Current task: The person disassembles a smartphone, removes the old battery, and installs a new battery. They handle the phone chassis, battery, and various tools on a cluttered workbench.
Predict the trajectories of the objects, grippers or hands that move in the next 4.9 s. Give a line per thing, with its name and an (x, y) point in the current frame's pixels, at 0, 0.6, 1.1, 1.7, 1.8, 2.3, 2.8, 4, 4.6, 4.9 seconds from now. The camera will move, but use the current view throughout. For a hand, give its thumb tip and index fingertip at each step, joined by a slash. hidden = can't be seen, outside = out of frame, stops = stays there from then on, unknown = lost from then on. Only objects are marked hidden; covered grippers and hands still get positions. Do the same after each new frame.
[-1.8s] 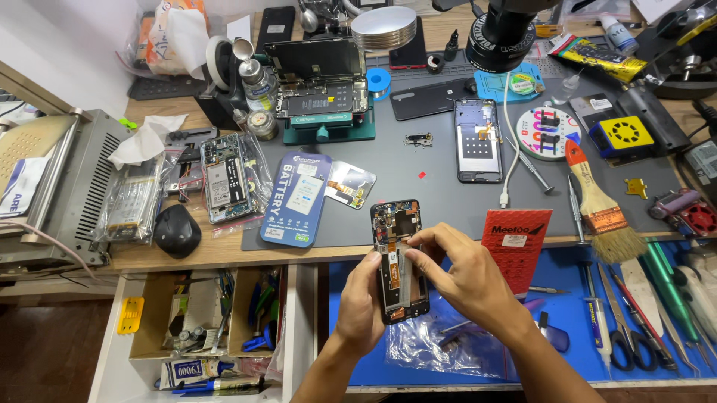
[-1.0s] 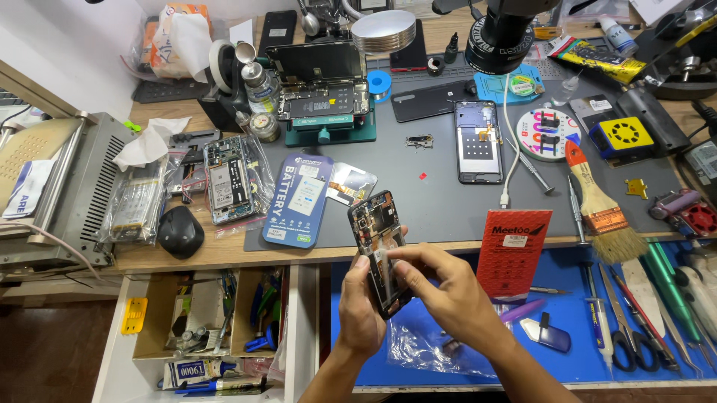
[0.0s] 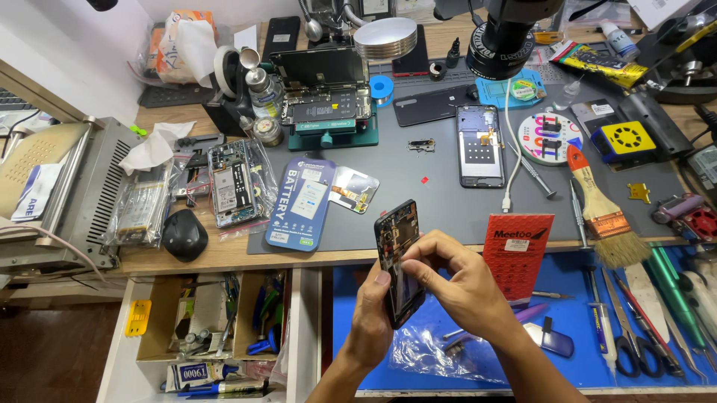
opened smartphone chassis: (400, 263) (387, 260) (393, 263) (399, 267) (391, 262) (387, 262) (364, 257) (386, 268) (396, 270) (403, 267)
left hand: (386, 271)/(417, 243) (369, 262)/(407, 237) (376, 267)/(408, 236) (380, 262)/(414, 263) (374, 262)/(413, 241) (371, 266)/(408, 241) (336, 255)/(381, 227) (360, 268)/(403, 247) (375, 271)/(412, 252) (385, 269)/(418, 261)
right hand: (408, 264)/(406, 263) (401, 269)/(397, 263) (401, 269)/(392, 250) (415, 266)/(416, 261) (411, 273)/(416, 270) (404, 277)/(402, 274) (388, 318)/(380, 287) (394, 278)/(381, 258) (399, 274)/(394, 264) (405, 270)/(410, 268)

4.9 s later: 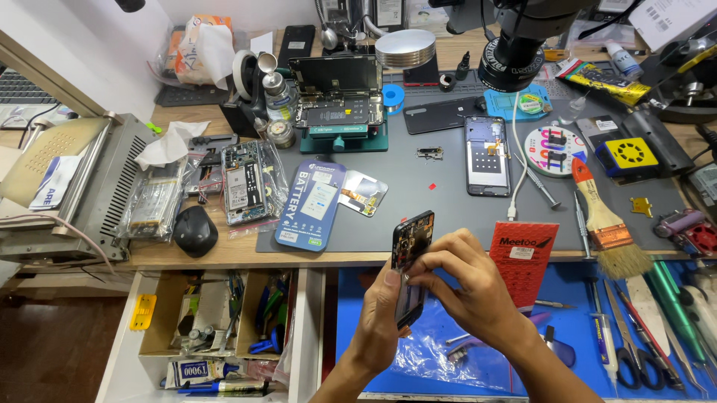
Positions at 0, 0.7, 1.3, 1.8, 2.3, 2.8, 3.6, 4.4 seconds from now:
opened smartphone chassis: (411, 269) (391, 243) (379, 245) (372, 248) (372, 256) (373, 258) (377, 258) (420, 286)
left hand: (394, 270)/(426, 264) (378, 273)/(395, 231) (369, 274)/(393, 236) (363, 282)/(387, 236) (358, 279)/(388, 237) (351, 276)/(388, 237) (345, 267)/(406, 246) (391, 283)/(450, 273)
right hand: (413, 272)/(418, 271) (409, 288)/(412, 287) (400, 293)/(391, 274) (383, 304)/(392, 290) (394, 296)/(392, 291) (383, 304)/(381, 295) (386, 320)/(369, 299) (417, 290)/(422, 242)

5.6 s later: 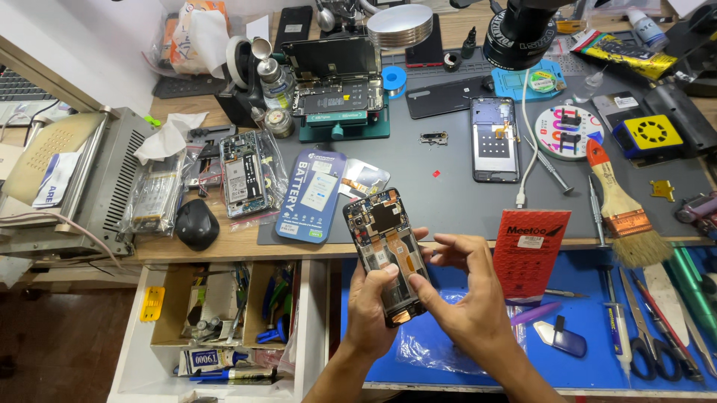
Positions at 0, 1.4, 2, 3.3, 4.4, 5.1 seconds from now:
opened smartphone chassis: (388, 256) (441, 260) (438, 231) stops
blue BATTERY tin lid: (311, 196) (311, 196) (311, 196) (559, 300) (487, 329) (508, 321)
blue metal tin base: hidden hidden hidden (572, 315) (526, 354) (546, 364)
black foam insert: hidden hidden hidden hidden (517, 352) (549, 341)
left hand: (395, 268)/(410, 230) (431, 266)/(442, 266) (332, 231)/(283, 209) (490, 367)/(516, 335) (480, 396)/(500, 384) (527, 396)/(526, 353)
right hand: (415, 278)/(439, 236) (472, 287)/(456, 268) (450, 338)/(430, 344) (543, 356)/(541, 274) (546, 376)/(494, 355) (565, 371)/(506, 347)

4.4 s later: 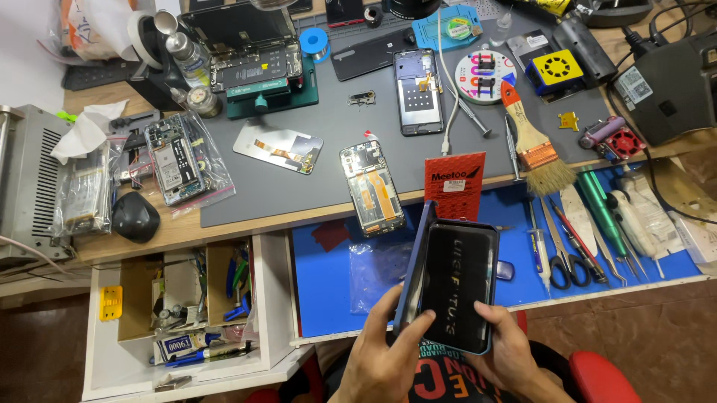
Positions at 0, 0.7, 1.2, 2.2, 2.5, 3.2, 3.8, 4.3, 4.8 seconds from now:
blue BATTERY tin lid: (414, 269) (438, 260) (422, 298) hidden hidden hidden hidden hidden hidden
blue metal tin base: (459, 287) (478, 292) (512, 284) (407, 273) (423, 272) (425, 277) stops
black foam insert: (456, 287) (471, 271) (393, 282) hidden hidden (372, 244) (372, 244) (372, 244) (377, 270)
new phone battery: hidden hidden (512, 305) (411, 286) (409, 272) (387, 271) (381, 264) (331, 296) (338, 310)
clear plastic battery sleeve: hidden hidden (510, 277) (406, 270) (399, 266) (379, 272) (417, 252) (406, 291) (393, 308)
left hand: (413, 327)/(426, 312) (454, 320)/(450, 283) (381, 304)/(382, 278) (409, 270)/(400, 263) (400, 270)/(391, 268) (356, 277)/(350, 275) (359, 278)/(361, 277) (322, 279)/(326, 278) (334, 292)/(335, 296)
right hand: (478, 301)/(436, 293) (494, 295)/(448, 284) (524, 289)/(516, 270) (435, 277)/(412, 267) (453, 274)/(437, 272) (443, 272)/(425, 237) (461, 246)/(453, 231) (421, 300)/(424, 248) (408, 306)/(407, 251)

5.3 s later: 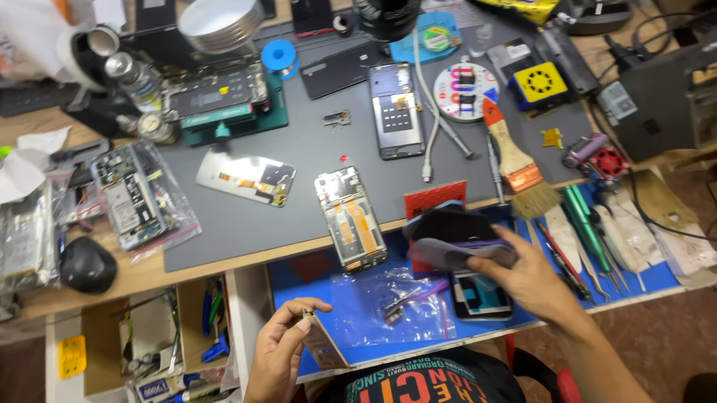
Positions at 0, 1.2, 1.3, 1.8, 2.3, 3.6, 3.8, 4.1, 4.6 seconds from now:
opened smartphone chassis: (351, 218) (351, 218) (351, 218) (351, 218) (351, 218) (362, 235) (356, 248) (352, 255) (336, 275)
blue metal tin base: (482, 294) (570, 240) (572, 225) (568, 241) stops
black foam insert: (451, 227) (490, 233) stops
new phone battery: (323, 340) (373, 317) (375, 316) (386, 313) (431, 245) (419, 229) (415, 234) (413, 234) (387, 243)
clear plastic battery sleeve: (459, 253) (536, 241) (539, 244) (516, 240) stops
red Meetoo package: (435, 207) (514, 265) stops
left hand: (307, 319)/(313, 324) (350, 304)/(356, 295) (354, 304)/(359, 297) (360, 303)/(365, 294) (324, 275)/(313, 257) (356, 279)/(354, 259) (359, 267)/(347, 242) (351, 269)/(354, 235) (327, 312)/(364, 251)
right hand: (471, 262)/(488, 224) (556, 242)/(601, 200) (559, 244)/(592, 191) (504, 267)/(509, 239) (439, 255)/(432, 236) (391, 245)/(395, 216) (390, 251)/(388, 224) (393, 251)/(385, 227) (380, 273)/(373, 245)

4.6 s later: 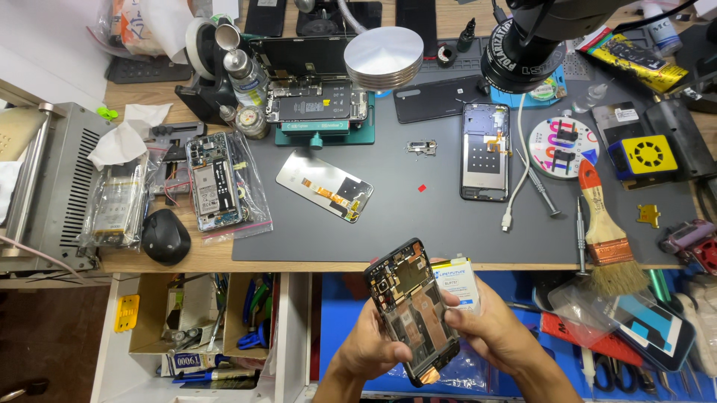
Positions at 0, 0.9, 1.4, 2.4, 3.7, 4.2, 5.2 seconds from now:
opened smartphone chassis: (412, 311) (411, 292) (408, 294) (405, 279) (398, 273) (395, 273) (395, 283)
new phone battery: (456, 284) (430, 311) (420, 312) (410, 292) (406, 294) stops
left hand: (408, 353)/(442, 292) (409, 333)/(419, 268) (400, 335)/(423, 284) (413, 290)/(406, 250) (411, 296)/(405, 297) (409, 295)/(403, 293) (407, 295)/(386, 269)
right hand: (448, 315)/(436, 281) (432, 304)/(440, 272) (420, 308)/(436, 270) (434, 294)/(450, 255) (417, 283)/(415, 269) (416, 276)/(416, 267) (419, 268)/(416, 265)

